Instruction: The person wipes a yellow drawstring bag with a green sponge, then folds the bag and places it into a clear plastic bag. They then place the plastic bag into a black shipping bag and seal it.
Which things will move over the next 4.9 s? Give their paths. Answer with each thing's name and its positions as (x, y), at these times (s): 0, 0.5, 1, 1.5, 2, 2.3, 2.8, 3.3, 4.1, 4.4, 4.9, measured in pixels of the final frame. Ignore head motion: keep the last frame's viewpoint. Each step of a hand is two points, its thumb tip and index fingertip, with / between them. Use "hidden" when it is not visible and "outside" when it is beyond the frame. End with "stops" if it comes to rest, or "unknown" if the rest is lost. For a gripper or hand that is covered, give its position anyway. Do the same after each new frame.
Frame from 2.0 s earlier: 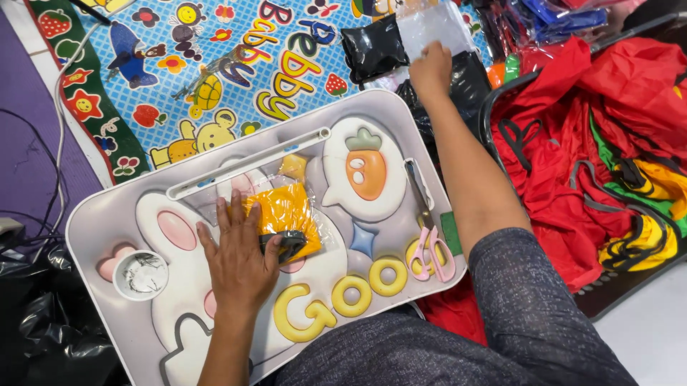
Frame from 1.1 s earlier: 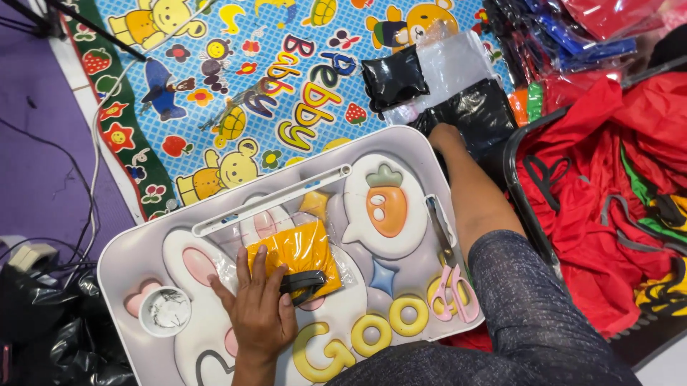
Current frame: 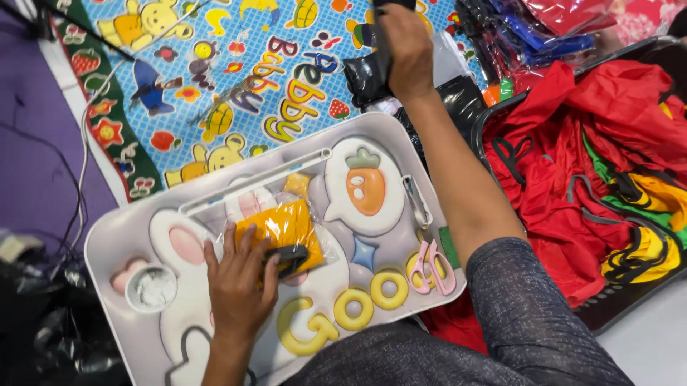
yellow drawstring bag in clear plastic: (279, 237) (274, 250) (274, 250) (279, 251) (325, 242) (354, 244) (363, 283) (341, 279) (344, 276) (333, 287) (328, 278)
black shipping bag: (384, 38) (182, 271) (129, 321) (112, 336) (124, 331) (107, 354) (213, 284) (237, 258) (247, 260) (239, 243) (234, 228)
left hand: (274, 256)/(269, 240) (216, 317)/(141, 295) (130, 377)/(105, 345) (93, 379)/(97, 375) outside/(80, 385) (153, 354)/(152, 341) (236, 309)/(228, 307) (286, 289)/(280, 285) (290, 299)/(285, 284) (277, 299)/(274, 286) (273, 262)/(257, 256)
right hand: (378, 28)/(380, 11) (205, 335)/(180, 315) (243, 235)/(226, 232) (276, 252)/(270, 216) (325, 235)/(342, 209) (354, 235)/(373, 214) (363, 271)/(383, 233) (342, 268)/(353, 234) (353, 260)/(362, 236) (337, 274)/(348, 247) (328, 261)/(342, 236)

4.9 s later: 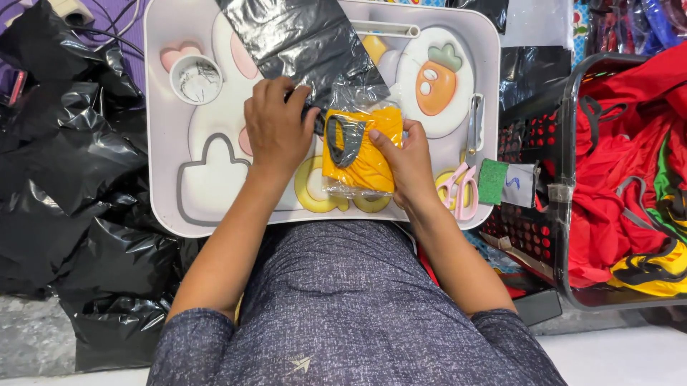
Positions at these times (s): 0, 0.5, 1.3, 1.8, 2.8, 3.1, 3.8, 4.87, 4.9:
yellow drawstring bag in clear plastic: (362, 148) (366, 157) (362, 149) (352, 151) (329, 128) (330, 118) (320, 116) (310, 134) (310, 134)
black shipping bag: (301, 48) (308, 56) (296, 54) (276, 65) (246, 75) (249, 79) (234, 72) (251, 69) (250, 69)
left hand: (316, 109)/(306, 92) (307, 98)/(306, 95) (315, 123)/(313, 121) (294, 145)/(259, 120) (289, 139)/(275, 124) (295, 136)/(264, 132) (277, 124)/(262, 117) (295, 111)/(296, 103) (294, 109)/(295, 102)
right hand: (372, 127)/(390, 118) (374, 137)/(391, 126) (377, 127)/(388, 121) (365, 129)/(374, 125) (358, 124)/(372, 104) (304, 159)/(293, 146) (305, 161)/(298, 129) (313, 140)/(301, 126) (312, 143)/(301, 127)

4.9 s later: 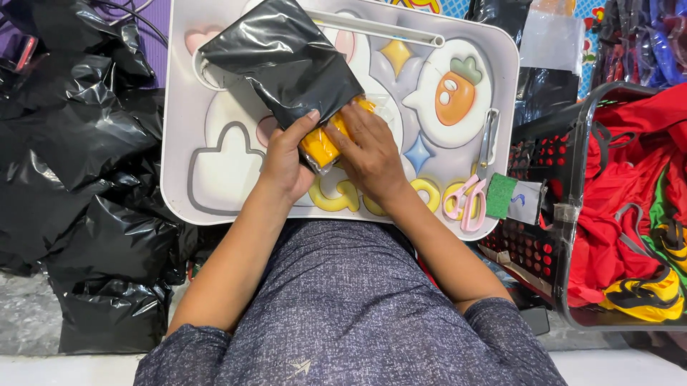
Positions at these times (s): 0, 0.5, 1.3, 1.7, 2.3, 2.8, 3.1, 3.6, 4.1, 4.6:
black shipping bag: (283, 64) (298, 56) (347, 79) (351, 84) (352, 93) (372, 95) (382, 96) (368, 96) (360, 97) (350, 95)
left hand: (322, 108)/(322, 101) (324, 106)/(324, 100) (358, 132)/(357, 132) (364, 140)/(362, 145) (335, 109)/(344, 87) (372, 97)/(374, 57) (363, 92)/(375, 58) (349, 88)/(338, 59) (343, 107)/(323, 74) (350, 153)/(350, 104)
right hand: (332, 143)/(324, 126) (331, 151)/(327, 122) (343, 135)/(357, 151) (345, 132)/(355, 149) (357, 147)/(360, 145) (415, 161)/(403, 141) (447, 104)/(465, 96) (437, 89)/(447, 73) (358, 152)/(369, 106) (331, 173)/(338, 124)

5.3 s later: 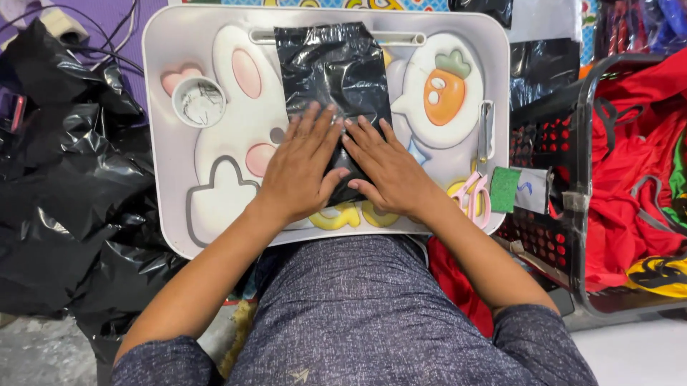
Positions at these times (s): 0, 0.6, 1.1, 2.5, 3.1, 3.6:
black shipping bag: (335, 112) (336, 106) (341, 116) (353, 84) (345, 85) (343, 84)
left hand: (351, 170)/(343, 121) (351, 174)/(345, 123) (333, 212)/(342, 146) (344, 91)/(339, 49) (344, 90)/(336, 47) (342, 91)/(334, 48)
right hand: (347, 184)/(341, 138) (343, 185)/(341, 135) (372, 202)/(357, 166) (364, 91)/(374, 42) (347, 92)/(353, 48) (346, 93)/(351, 50)

